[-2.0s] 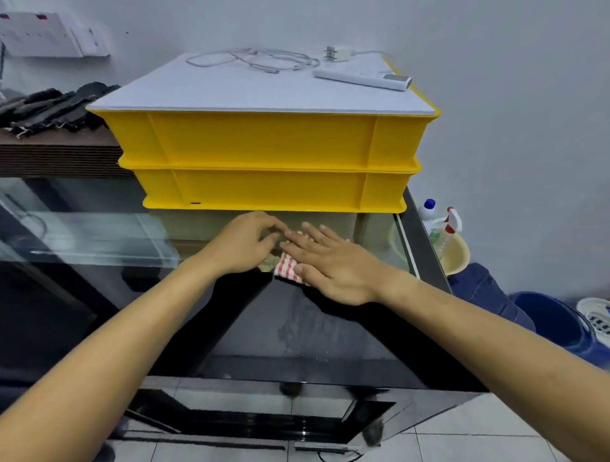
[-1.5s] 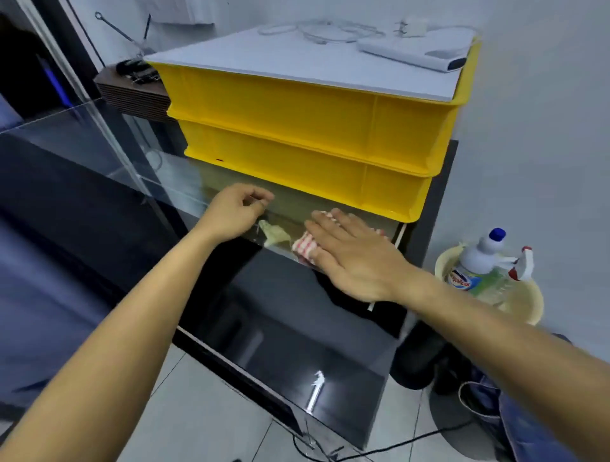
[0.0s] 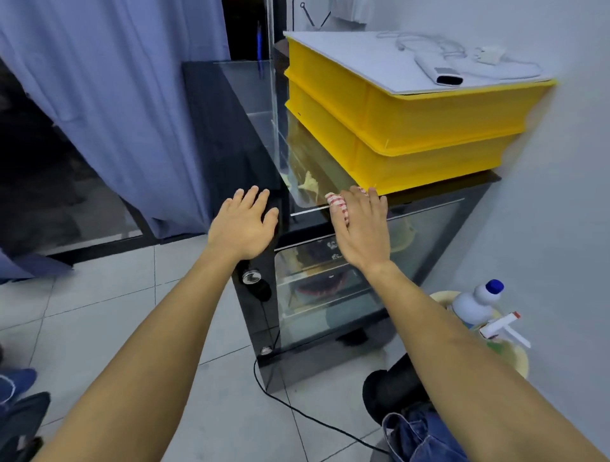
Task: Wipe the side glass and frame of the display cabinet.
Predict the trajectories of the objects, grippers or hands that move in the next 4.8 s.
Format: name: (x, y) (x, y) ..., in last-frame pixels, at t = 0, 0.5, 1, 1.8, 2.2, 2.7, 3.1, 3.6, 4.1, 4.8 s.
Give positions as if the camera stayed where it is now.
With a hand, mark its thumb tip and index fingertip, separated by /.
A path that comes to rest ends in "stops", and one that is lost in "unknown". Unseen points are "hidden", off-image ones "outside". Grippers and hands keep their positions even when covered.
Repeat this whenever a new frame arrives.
red and white checkered cloth: (349, 204) (349, 207) (335, 222) (309, 266) (262, 256) (266, 254) (273, 266) (268, 281) (269, 277) (271, 266)
left hand: (272, 208)/(263, 189) (283, 210)/(266, 188) (267, 226)/(264, 221) (277, 309)/(266, 297) stops
right hand: (338, 205)/(343, 197) (340, 212)/(345, 196) (323, 232)/(330, 203) (296, 273)/(299, 254) (244, 270)/(236, 246) (252, 267)/(244, 244) (260, 280)/(250, 261) (261, 290)/(243, 286) (256, 291)/(242, 275) (262, 276)/(248, 261)

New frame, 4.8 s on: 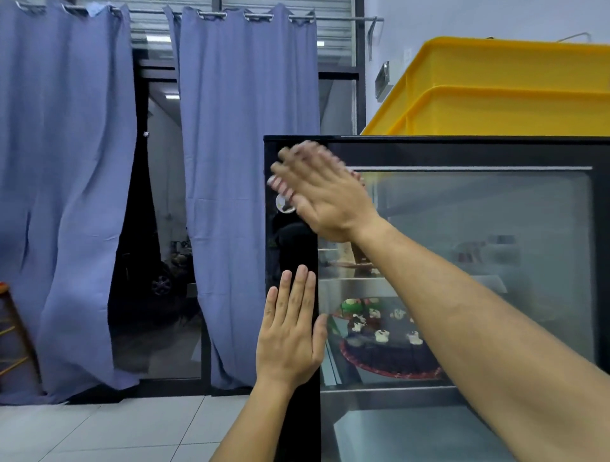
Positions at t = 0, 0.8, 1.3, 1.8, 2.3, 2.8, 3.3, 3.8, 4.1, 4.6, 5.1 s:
red and white checkered cloth: (311, 176) (334, 158) (388, 177) (505, 179) (546, 173) (492, 165) (490, 165) (572, 176) outside (488, 182) (423, 193)
left hand: (318, 314)/(304, 275) (320, 314)/(306, 272) (318, 183)/(302, 145) (318, 184)/(303, 145) (318, 184)/(305, 146) (317, 186)/(311, 149) (319, 187)/(311, 149) (322, 188)/(311, 149) (322, 188)/(311, 149) (322, 188)/(311, 149) (317, 187)/(312, 150)
right hand: (298, 189)/(285, 154) (311, 164)/(312, 130) (363, 187)/(365, 149) (484, 163)/(518, 145) (527, 164)/(555, 140) (468, 168)/(485, 134) (467, 168)/(469, 133) (553, 157)/(585, 137) (600, 155)/outside (461, 188)/(474, 152) (398, 197)/(409, 160)

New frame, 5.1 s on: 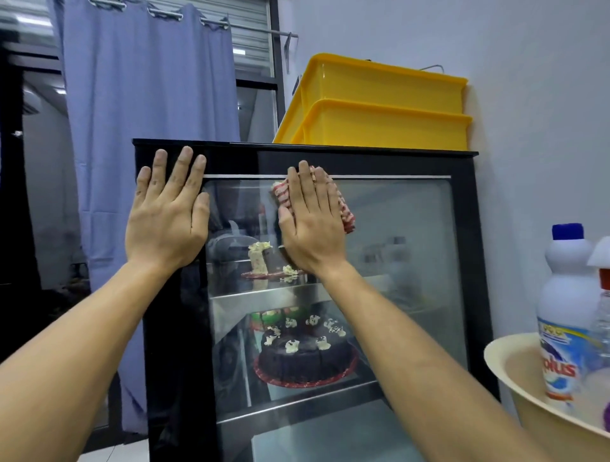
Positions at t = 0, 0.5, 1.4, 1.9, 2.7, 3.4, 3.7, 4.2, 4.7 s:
red and white checkered cloth: (313, 200) (277, 203) (244, 215) (246, 217) (193, 245) (343, 230) (358, 214) (387, 235) (417, 256)
left hand: (200, 196)/(193, 157) (197, 194)/(192, 156) (169, 186)/(194, 156) (169, 186)/(192, 155) (169, 185)/(192, 156) (195, 206)/(182, 165) (196, 215)/(178, 174) (197, 217)/(178, 175) (197, 220)/(180, 178)
right hand: (288, 205)/(298, 168) (248, 210)/(260, 173) (221, 234)/(218, 193) (220, 229)/(227, 186) (166, 267)/(153, 222) (318, 215)/(348, 193) (342, 209)/(357, 180) (368, 222)/(391, 197) (407, 239)/(432, 230)

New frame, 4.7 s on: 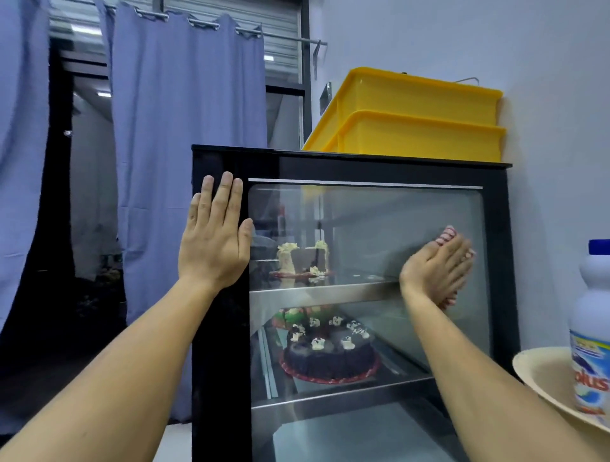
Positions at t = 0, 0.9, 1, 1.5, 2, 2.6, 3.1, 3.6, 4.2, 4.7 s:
red and white checkered cloth: (447, 264) (437, 202) (478, 228) (500, 223) (489, 223) (443, 268) (388, 232) (362, 240) (225, 280) (354, 265)
left hand: (244, 220)/(231, 181) (242, 221)/(230, 182) (244, 221)/(230, 181) (245, 220)/(230, 181) (245, 218)/(229, 179) (245, 221)/(230, 181) (245, 221)/(231, 182) (236, 208)/(243, 169) (232, 203)/(243, 169) (239, 223)/(232, 184)
right hand: (438, 247)/(463, 239) (423, 192)/(437, 170) (471, 212)/(492, 207) (494, 208)/(512, 200) (474, 212)/(492, 197) (422, 254)/(445, 236) (367, 234)/(390, 206) (337, 240)/(363, 213) (199, 304)/(196, 261) (329, 273)/(351, 241)

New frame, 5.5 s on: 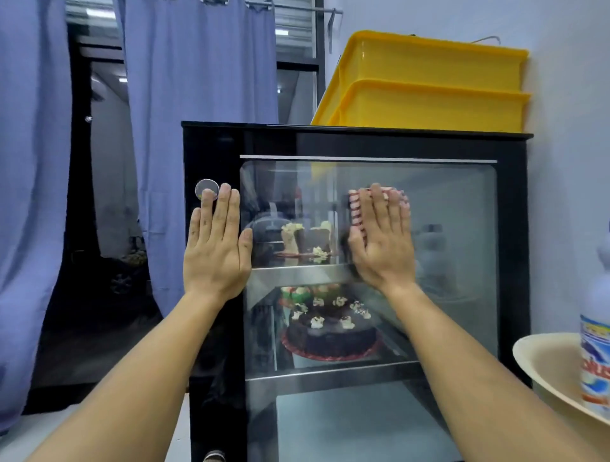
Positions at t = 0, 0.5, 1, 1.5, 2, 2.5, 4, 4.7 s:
red and white checkered cloth: (379, 216) (439, 231) (464, 254) (479, 267) (470, 249) (461, 228) (230, 264) (228, 343)
left hand: (242, 228)/(225, 192) (242, 228)/(225, 192) (243, 229)/(224, 193) (243, 230)/(224, 192) (244, 231)/(224, 193) (243, 229)/(224, 192) (228, 185)/(234, 150) (227, 188)/(229, 151)
right hand: (359, 227)/(374, 189) (419, 230)/(447, 209) (447, 239)/(478, 233) (472, 236)/(502, 248) unknown

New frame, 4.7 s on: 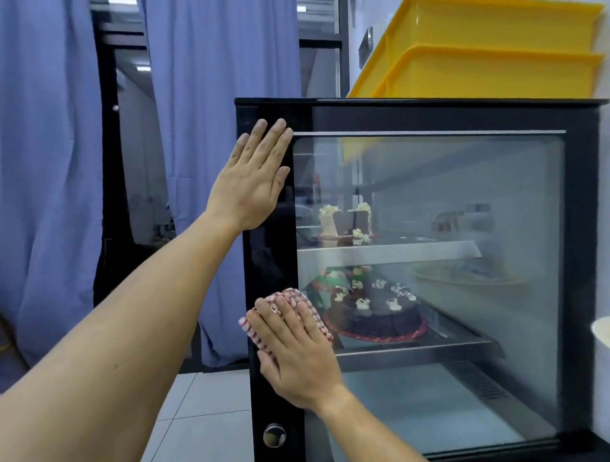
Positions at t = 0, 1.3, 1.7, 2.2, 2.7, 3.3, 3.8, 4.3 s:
red and white checkered cloth: (284, 322) (385, 239) (410, 270) (473, 263) (536, 278) (528, 251) (508, 236) (487, 220)
left hand: (283, 166)/(283, 128) (288, 217)/(277, 179) stops
right hand: (266, 347)/(258, 307) (364, 256)/(364, 220) (386, 283)/(391, 248) (449, 262)/(474, 238) (523, 264)/(554, 263) (519, 230)/(552, 232) unknown

